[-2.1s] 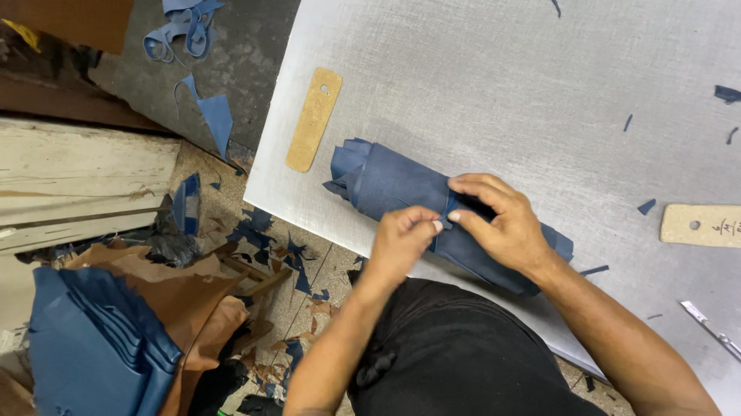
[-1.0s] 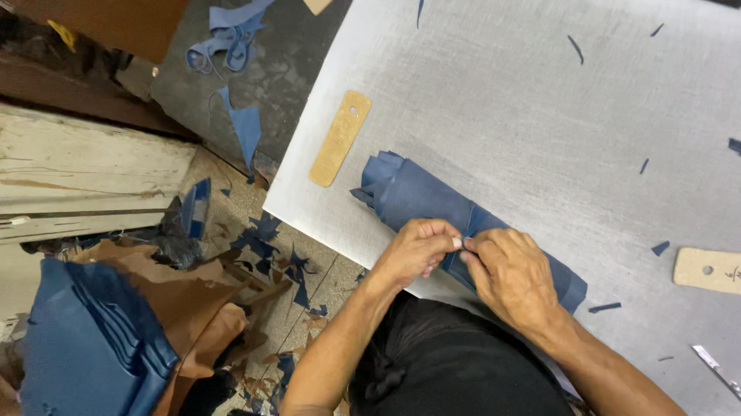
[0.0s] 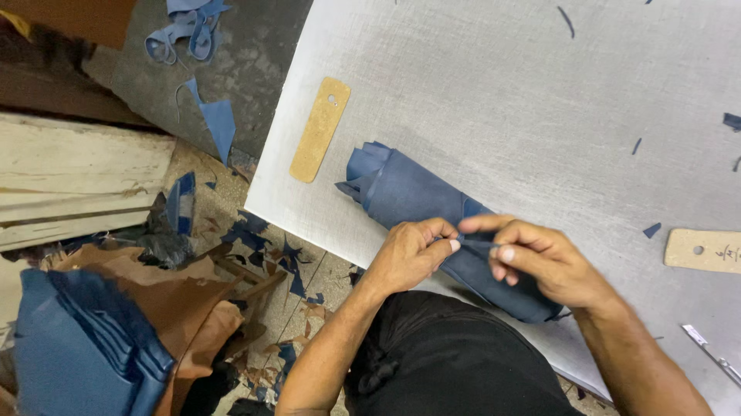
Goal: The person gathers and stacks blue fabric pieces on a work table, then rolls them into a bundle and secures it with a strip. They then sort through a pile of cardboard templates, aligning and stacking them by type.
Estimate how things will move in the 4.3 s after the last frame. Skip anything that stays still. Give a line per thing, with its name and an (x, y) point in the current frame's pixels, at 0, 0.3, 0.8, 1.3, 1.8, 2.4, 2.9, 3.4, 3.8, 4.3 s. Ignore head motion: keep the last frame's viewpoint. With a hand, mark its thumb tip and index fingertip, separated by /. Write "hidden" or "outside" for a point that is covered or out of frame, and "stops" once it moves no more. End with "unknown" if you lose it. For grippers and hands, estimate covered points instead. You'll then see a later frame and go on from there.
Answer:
rolled blue fabric bundle: (454, 230) (460, 244) (446, 231) (579, 124) (488, 231) (485, 229) (486, 232) (482, 232) (482, 232) (491, 238)
blue fabric tie strip: (469, 243) (458, 247) (442, 235) (483, 268) (497, 249) (496, 229) (499, 222) (488, 222) (489, 227) (488, 237)
left hand: (453, 242)/(452, 244) (453, 254)/(435, 256) (432, 252)/(415, 264) (487, 222)/(475, 220) (507, 234)/(497, 246) (500, 237)/(486, 239) (486, 230)/(483, 243) (488, 233)/(484, 240) (491, 241)/(484, 231) (480, 227)/(481, 239)
right hand: (499, 248)/(492, 262) (464, 218)/(461, 232) (454, 198)/(453, 211) (496, 277)/(492, 278) (501, 271)/(498, 276) (516, 226)/(507, 208) (519, 235)/(532, 213) (498, 240)/(494, 225) (497, 238)/(495, 229) (498, 248)/(509, 232)

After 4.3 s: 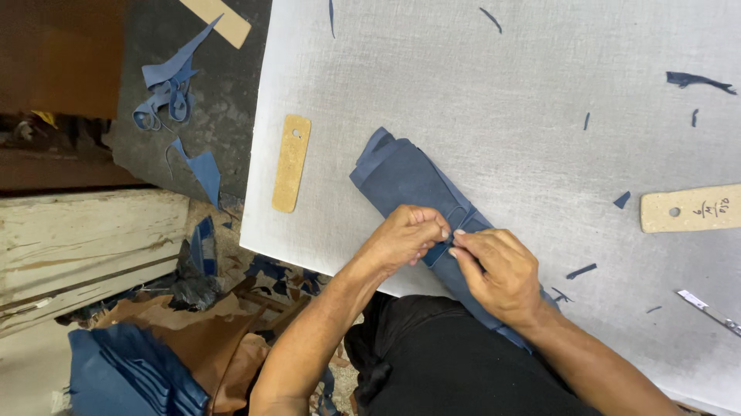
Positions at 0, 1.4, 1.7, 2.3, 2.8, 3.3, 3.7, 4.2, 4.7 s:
rolled blue fabric bundle: (452, 237) (493, 234) (487, 232) (512, 224) (515, 209) (526, 219) (514, 224) (509, 219) (504, 219)
blue fabric tie strip: (452, 236) (476, 229) (490, 218) (495, 185) (497, 173) (508, 178) (485, 185) stops
pale oval chalk: hidden hidden hidden hidden outside outside (621, 314) (573, 295) (593, 292)
left hand: (442, 227)/(445, 239) (461, 221)/(439, 224) (466, 252)/(482, 229) (475, 258)/(501, 181) (492, 249)/(489, 173) (504, 260)/(498, 182) (501, 266)/(492, 188) (502, 264)/(489, 186) (497, 271)/(509, 199)
right hand: (457, 245)/(462, 229) (497, 250)/(503, 261) (613, 265)/(643, 246) outside outside outside (627, 330)/(638, 306) (584, 312)/(582, 292) (596, 296)/(597, 277)

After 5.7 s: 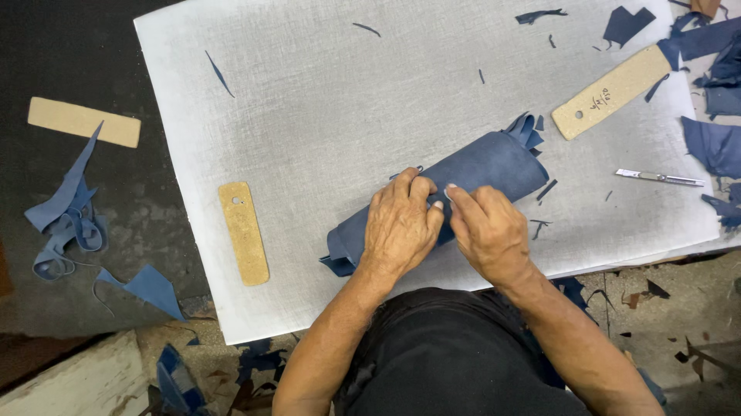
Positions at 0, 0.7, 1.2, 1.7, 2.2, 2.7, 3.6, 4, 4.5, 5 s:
rolled blue fabric bundle: (438, 196) (435, 197) (434, 198) (435, 200) (434, 200) (425, 200) (418, 185) (412, 180) (407, 166) (403, 168)
pale oval chalk: (449, 192) (477, 194) (483, 199) (483, 179) (482, 175) (501, 178) (530, 178) (466, 207) (428, 170) (435, 193)
left hand: (439, 204)/(431, 185) (429, 205)/(425, 186) (429, 203)/(425, 186) (430, 205)/(425, 187) (430, 207)/(425, 188) (423, 205)/(419, 187) (393, 160)/(395, 157) (420, 220)/(377, 156) (415, 223)/(376, 152) (407, 215)/(374, 142)
right hand: (458, 209)/(454, 189) (475, 201)/(477, 185) (489, 201)/(494, 186) (491, 185)/(492, 169) (494, 182)/(494, 165) (510, 183)/(513, 167) (539, 175)/(544, 166) (472, 209)/(474, 193) (430, 176)/(429, 160) (440, 196)/(433, 193)

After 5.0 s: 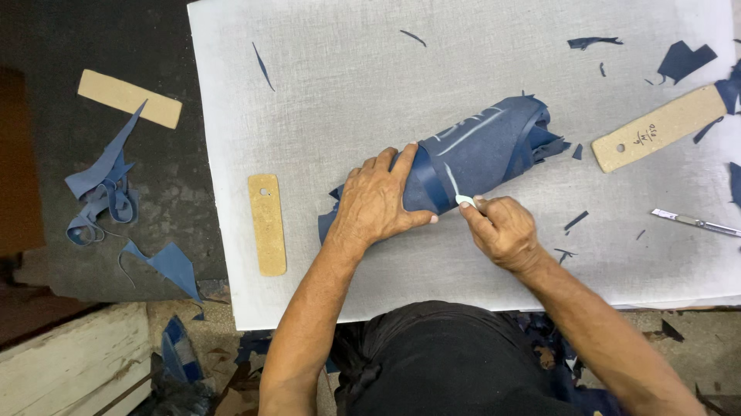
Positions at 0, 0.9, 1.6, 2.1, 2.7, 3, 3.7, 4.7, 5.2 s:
rolled blue fabric bundle: (438, 173) (577, 196) (646, 353) hidden hidden hidden hidden hidden hidden
pale oval chalk: (465, 201) (620, 183) stops
stack of cardboard templates: hidden outside outside outside outside outside outside (506, 386) (512, 394)
left hand: (436, 221)/(412, 145) (566, 268)/(536, 174) (690, 300)/(709, 254) (698, 292)/(707, 259) (710, 280)/(729, 255) (680, 260)/(720, 231) (600, 349)/(606, 327) (565, 383)/(553, 375) (549, 371)/(562, 352)
right hand: (472, 206)/(465, 202) (593, 329)/(632, 277) (658, 371)/(646, 368) (663, 232)/(667, 230) (623, 330)/(619, 324) outside/(543, 412) outside outside/(477, 412) outside

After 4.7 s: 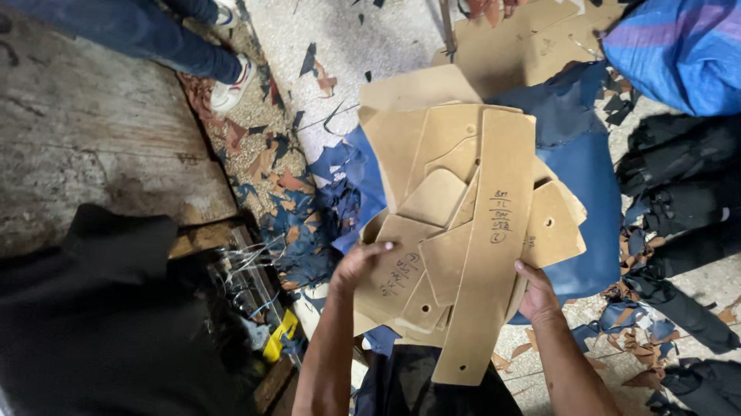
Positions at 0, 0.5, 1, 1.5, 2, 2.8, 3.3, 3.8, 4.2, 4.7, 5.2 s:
stack of cardboard templates: (457, 225) (444, 291) outside outside outside stops
left hand: (393, 248)/(399, 232) (356, 406)/(337, 348) outside outside outside outside outside outside outside outside outside
right hand: (517, 264)/(506, 251) (521, 333)/(513, 293) outside outside outside outside outside outside outside outside/(321, 395) (433, 236)/(456, 217)

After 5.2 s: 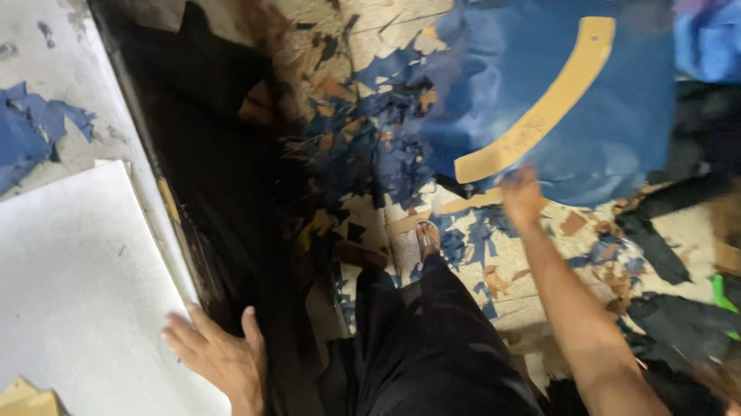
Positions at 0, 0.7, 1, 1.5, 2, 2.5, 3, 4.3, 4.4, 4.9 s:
curved cardboard strip template: (550, 113) (419, 148) (153, 415) outside outside outside outside outside outside hidden
narrow straight cardboard strip: (452, 208) (452, 208) (452, 208) (452, 208) (452, 208) (378, 239) (386, 246) hidden hidden hidden
left hand: (250, 312)/(193, 308) (349, 321)/(331, 295) (274, 354)/(245, 332) (220, 352)/(187, 345) (356, 303)/(356, 288) (335, 261)/(334, 246) (358, 275)/(357, 278) outside (351, 377)/(350, 360) (392, 237)/(388, 226)
right hand: (499, 175)/(518, 162) (426, 237)/(429, 230) (352, 378)/(339, 346) (426, 295)/(423, 285) (421, 322)/(421, 305) (461, 396)/(465, 368) (456, 381)/(460, 355) (474, 362)/(474, 352) (486, 369)/(487, 358) (487, 326)/(497, 312)

